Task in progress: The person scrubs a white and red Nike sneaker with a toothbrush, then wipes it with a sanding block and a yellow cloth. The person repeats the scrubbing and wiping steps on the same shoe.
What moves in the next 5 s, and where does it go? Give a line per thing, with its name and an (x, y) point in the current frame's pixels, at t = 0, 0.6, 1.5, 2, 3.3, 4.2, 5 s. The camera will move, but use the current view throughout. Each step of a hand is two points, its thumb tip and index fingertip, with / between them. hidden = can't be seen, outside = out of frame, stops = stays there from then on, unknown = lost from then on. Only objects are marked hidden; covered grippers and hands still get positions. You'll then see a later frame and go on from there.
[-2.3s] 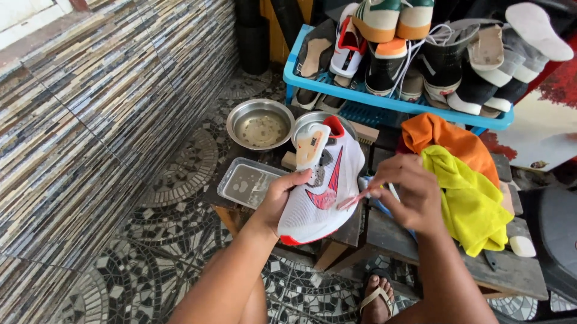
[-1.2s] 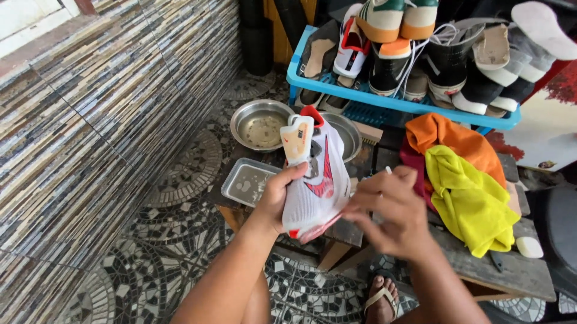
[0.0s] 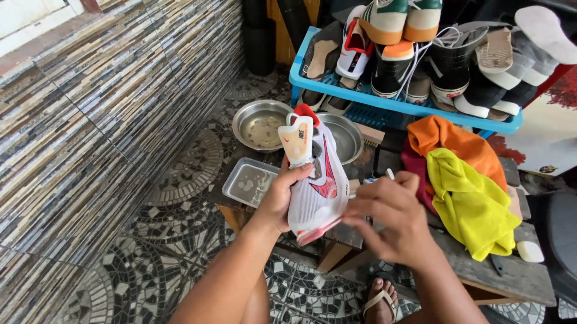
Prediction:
pink toothbrush: (330, 226) (335, 230) (335, 230) (356, 204) (336, 227) (349, 218) (363, 205)
left hand: (316, 163)/(309, 139) (323, 171)/(312, 140) (326, 174)/(307, 140) (320, 167)/(306, 136) (312, 165)/(314, 138) (321, 170)/(331, 164) (322, 171)/(332, 157)
right hand: (347, 220)/(347, 215) (348, 219)/(350, 219) (345, 224)/(349, 223) (368, 205)/(373, 200) (352, 222)/(354, 221) (357, 214)/(362, 209) (373, 201)/(376, 198)

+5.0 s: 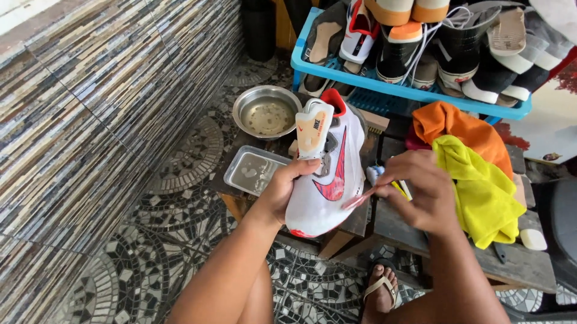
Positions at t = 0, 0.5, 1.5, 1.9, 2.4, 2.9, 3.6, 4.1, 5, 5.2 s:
white and red Nike sneaker: (326, 167) (328, 165) (327, 167) (321, 161) (320, 157) (320, 156) (320, 155) (319, 157) (323, 163) (323, 161)
pink toothbrush: (366, 194) (346, 216) (357, 200) (343, 210) (353, 199) (357, 203) (364, 195) (348, 211) (343, 222) (369, 192)
left hand: (325, 160)/(334, 144) (329, 164)/(328, 131) (322, 163)/(320, 134) (323, 153)/(321, 129) (323, 153)/(297, 119) (318, 159)/(298, 117) (324, 155)/(286, 121) (317, 150)/(294, 120) (319, 156)/(316, 129) (321, 156)/(319, 123)
right hand: (377, 190)/(379, 186) (358, 209)/(358, 205) (368, 196)/(373, 190) (359, 203)/(362, 200) (371, 191)/(371, 186) (374, 196)/(377, 196) (378, 194)/(381, 189) (361, 203)/(368, 198) (355, 211)/(358, 206) (382, 191)/(386, 186)

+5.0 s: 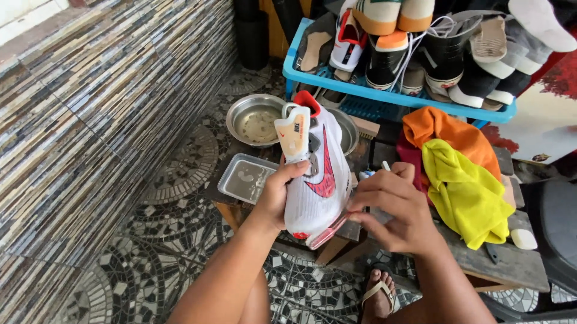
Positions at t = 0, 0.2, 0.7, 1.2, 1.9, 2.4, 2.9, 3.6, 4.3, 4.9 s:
white and red Nike sneaker: (316, 168) (317, 166) (317, 166) (323, 173) (325, 174) (327, 176) (327, 177) (325, 177) (324, 174) (323, 171)
pink toothbrush: (336, 226) (362, 197) (349, 211) (348, 204) (330, 222) (349, 186) (349, 205) (343, 200) (337, 222) (349, 208)
left hand: (312, 161)/(310, 135) (314, 161)/(313, 130) (313, 163)/(311, 130) (323, 174)/(315, 134) (325, 172)/(324, 137) (323, 162)/(320, 134) (327, 165)/(322, 137) (327, 165)/(314, 134) (321, 158)/(323, 134) (317, 152)/(334, 140)
right hand: (348, 216)/(351, 210) (375, 195)/(378, 190) (357, 206)/(362, 199) (358, 202)/(360, 204) (345, 210)/(348, 209) (370, 181)/(370, 183) (357, 204)/(358, 206) (360, 198)/(363, 193) (348, 214)/(354, 211) (360, 205)/(363, 202)

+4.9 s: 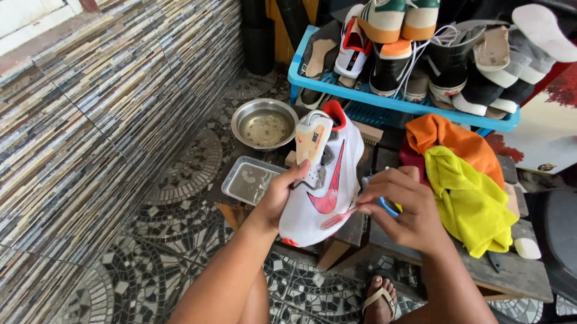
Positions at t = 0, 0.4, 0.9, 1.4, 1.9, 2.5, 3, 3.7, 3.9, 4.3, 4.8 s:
pink toothbrush: (348, 213) (352, 198) (347, 201) (347, 198) (335, 213) (336, 211) (335, 232) (337, 215) (334, 222) (340, 224) (358, 200)
left hand: (317, 157)/(334, 145) (313, 153)/(334, 149) (318, 169)/(330, 146) (321, 169)/(328, 145) (321, 168)/(315, 141) (326, 180)/(324, 144) (324, 179)/(326, 145) (318, 162)/(322, 143) (321, 163)/(334, 144) (321, 160)/(342, 152) (317, 161)/(337, 154)
right hand: (358, 210)/(362, 207) (365, 194)/(368, 194) (357, 202)/(362, 200) (361, 195)/(364, 194) (350, 209)/(352, 206) (354, 207)/(350, 212) (346, 224)/(346, 228) (350, 210)/(353, 212) (347, 216)/(349, 216) (353, 221)/(356, 217) (373, 197)/(377, 196)

